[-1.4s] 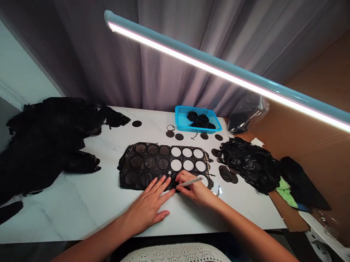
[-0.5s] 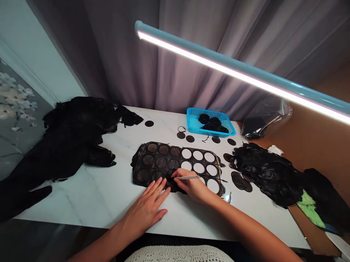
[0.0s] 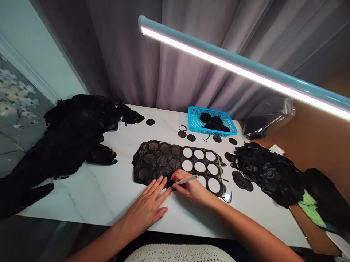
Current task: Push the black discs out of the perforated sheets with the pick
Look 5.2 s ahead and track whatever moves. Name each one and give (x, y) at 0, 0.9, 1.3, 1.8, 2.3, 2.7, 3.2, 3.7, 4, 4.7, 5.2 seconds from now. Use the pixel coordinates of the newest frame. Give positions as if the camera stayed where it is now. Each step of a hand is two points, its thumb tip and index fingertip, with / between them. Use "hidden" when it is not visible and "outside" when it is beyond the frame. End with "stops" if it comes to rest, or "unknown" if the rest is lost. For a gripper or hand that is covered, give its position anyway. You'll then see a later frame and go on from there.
slim metal pick: (186, 180) (186, 160) (186, 160) (181, 180) (187, 147) (186, 148) (181, 160) (268, 158) (284, 168) (202, 194) (181, 145)
black disc: (176, 151) (176, 151) (176, 151) (176, 151) (175, 148) (175, 148) (176, 148) (186, 150) stops
left hand: (166, 205)/(172, 189) (170, 185)/(174, 171) (170, 184)/(174, 170) (169, 185)/(174, 171) (172, 170)/(175, 157) (171, 170)/(175, 157) (171, 170)/(175, 157) (172, 170)/(175, 156) (170, 173)/(176, 162) (161, 192)/(169, 188) (159, 162)/(163, 154)
right hand: (175, 184)/(174, 185) (177, 163)/(176, 164) (176, 165)/(178, 169) (177, 167)/(174, 169) (180, 148)/(179, 151) (177, 152)/(179, 155) (176, 154)/(174, 156) (250, 154)/(250, 157) (263, 156)/(264, 161) (187, 190)/(189, 194) (170, 149)/(172, 152)

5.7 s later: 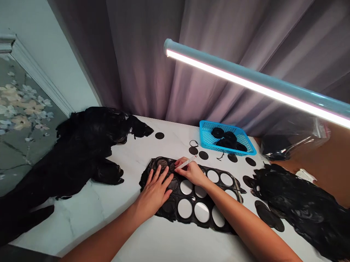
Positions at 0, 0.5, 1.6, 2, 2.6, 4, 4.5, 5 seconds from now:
slim metal pick: (186, 163) (191, 157) (171, 167) (185, 149) (170, 179) (186, 181) (184, 198) (190, 189)
black disc: (174, 167) (183, 156) hidden hidden hidden hidden hidden hidden
black disc: (162, 164) (162, 164) (160, 165) (177, 146) hidden hidden hidden hidden
left hand: (170, 188)/(175, 175) (169, 189)/(174, 175) (162, 189)/(162, 174) (161, 196)/(160, 176) (160, 212)/(158, 191) (171, 217)/(174, 197) (171, 218)/(174, 199) (166, 232)/(171, 211)
right hand: (176, 169)/(178, 170) (187, 156)/(185, 158) (161, 171)/(162, 173) (177, 150)/(176, 152) (158, 185)/(162, 189) (174, 186)/(178, 190) (172, 191)/(172, 195) (181, 188)/(178, 189)

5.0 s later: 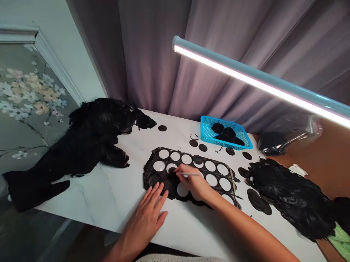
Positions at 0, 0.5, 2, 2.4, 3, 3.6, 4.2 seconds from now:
slim metal pick: (189, 174) (183, 185) (168, 182) (166, 181) (166, 182) (168, 182) (168, 179)
left hand: (166, 208)/(171, 191) (163, 212)/(169, 196) (154, 210)/(154, 193) stops
right hand: (180, 172)/(178, 174) (171, 191)/(175, 195) (158, 182)/(155, 184) (155, 188)/(156, 191) (155, 189)/(156, 192) (157, 183)/(154, 186) (156, 187)/(159, 191)

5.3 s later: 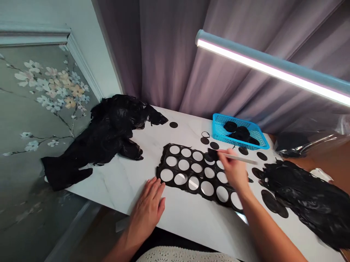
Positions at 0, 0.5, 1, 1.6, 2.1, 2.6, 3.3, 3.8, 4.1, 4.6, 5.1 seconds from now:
slim metal pick: (240, 159) outside (299, 211) (273, 208) (265, 207) (272, 211) (274, 214) (265, 212) (251, 225) (269, 183) (258, 185)
left hand: (164, 198)/(166, 185) (163, 192)/(168, 180) (160, 192)/(168, 182) (206, 198)/(216, 192) (224, 209)/(239, 201) (221, 210)/(241, 210) (237, 210)/(240, 216) (226, 208)/(237, 202) (223, 208)/(237, 202) (227, 205)/(239, 193) (225, 207)/(241, 197)
right hand: (220, 155)/(218, 156) (323, 203)/(322, 210) (269, 189)/(266, 192) (252, 196)/(251, 202) (246, 198)/(247, 205) (252, 197)/(249, 201) (252, 201)/(252, 206) (246, 202)/(248, 207) (242, 202)/(238, 202) (252, 178)/(250, 182) (242, 181)/(242, 185)

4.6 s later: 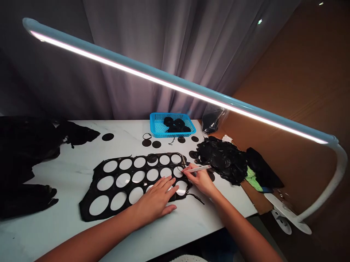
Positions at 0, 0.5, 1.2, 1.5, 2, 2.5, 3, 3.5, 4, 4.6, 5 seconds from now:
slim metal pick: (197, 169) (192, 174) (188, 186) (201, 155) (188, 159) (188, 163) (201, 139) (189, 153) (190, 153) (189, 153) (187, 154)
thin black rings: (180, 171) (179, 173) (178, 173) (193, 150) (176, 159) (176, 159) (198, 133) (168, 164) stops
left hand: (174, 208)/(180, 190) (173, 211)/(182, 193) (174, 211)/(183, 194) (173, 211)/(184, 195) (173, 187)/(178, 173) (174, 188)/(178, 174) (174, 187)/(179, 173) (156, 153)/(170, 157) (154, 150)/(171, 156) stops
right hand: (186, 171)/(187, 175) (181, 177)/(181, 181) (180, 182)/(178, 184) (195, 155)/(193, 157) (178, 163)/(180, 165) (177, 164)/(178, 167) (195, 137)/(195, 140) (174, 156)/(180, 159) (177, 158)/(183, 159) stops

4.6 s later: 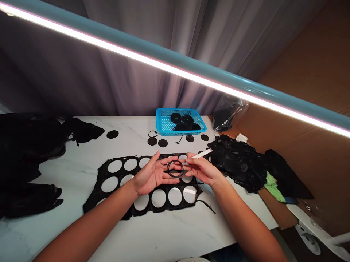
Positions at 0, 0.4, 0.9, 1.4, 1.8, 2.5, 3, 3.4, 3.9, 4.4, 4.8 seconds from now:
slim metal pick: (200, 155) (197, 156) (185, 160) (184, 163) (193, 150) (205, 154) (189, 176) (186, 184) (181, 200) (200, 180) (194, 206)
black disc: (158, 159) (158, 159) (158, 159) (158, 159) (158, 159) (160, 158) (144, 133) stops
thin black ring: hidden hidden hidden hidden hidden hidden hidden (173, 180) (175, 178) (183, 182) (178, 195)
left hand: (161, 151)/(179, 158) (160, 150)/(179, 157) (167, 186)/(170, 170) (167, 187)/(170, 171) (167, 187)/(170, 172) (152, 162)/(162, 160) (157, 175)/(166, 165) (164, 203)/(173, 190) (164, 204)/(173, 190) (163, 217)/(172, 203) unknown
right hand: (186, 161)/(191, 162) (185, 163)/(190, 163) (174, 163)/(178, 165) (172, 166)/(176, 169) (190, 149)/(189, 152) (206, 153)/(209, 153) (174, 180)/(180, 183) (173, 185)/(176, 189) (176, 183)/(175, 187) (183, 184)/(189, 188) (177, 207)/(183, 213)

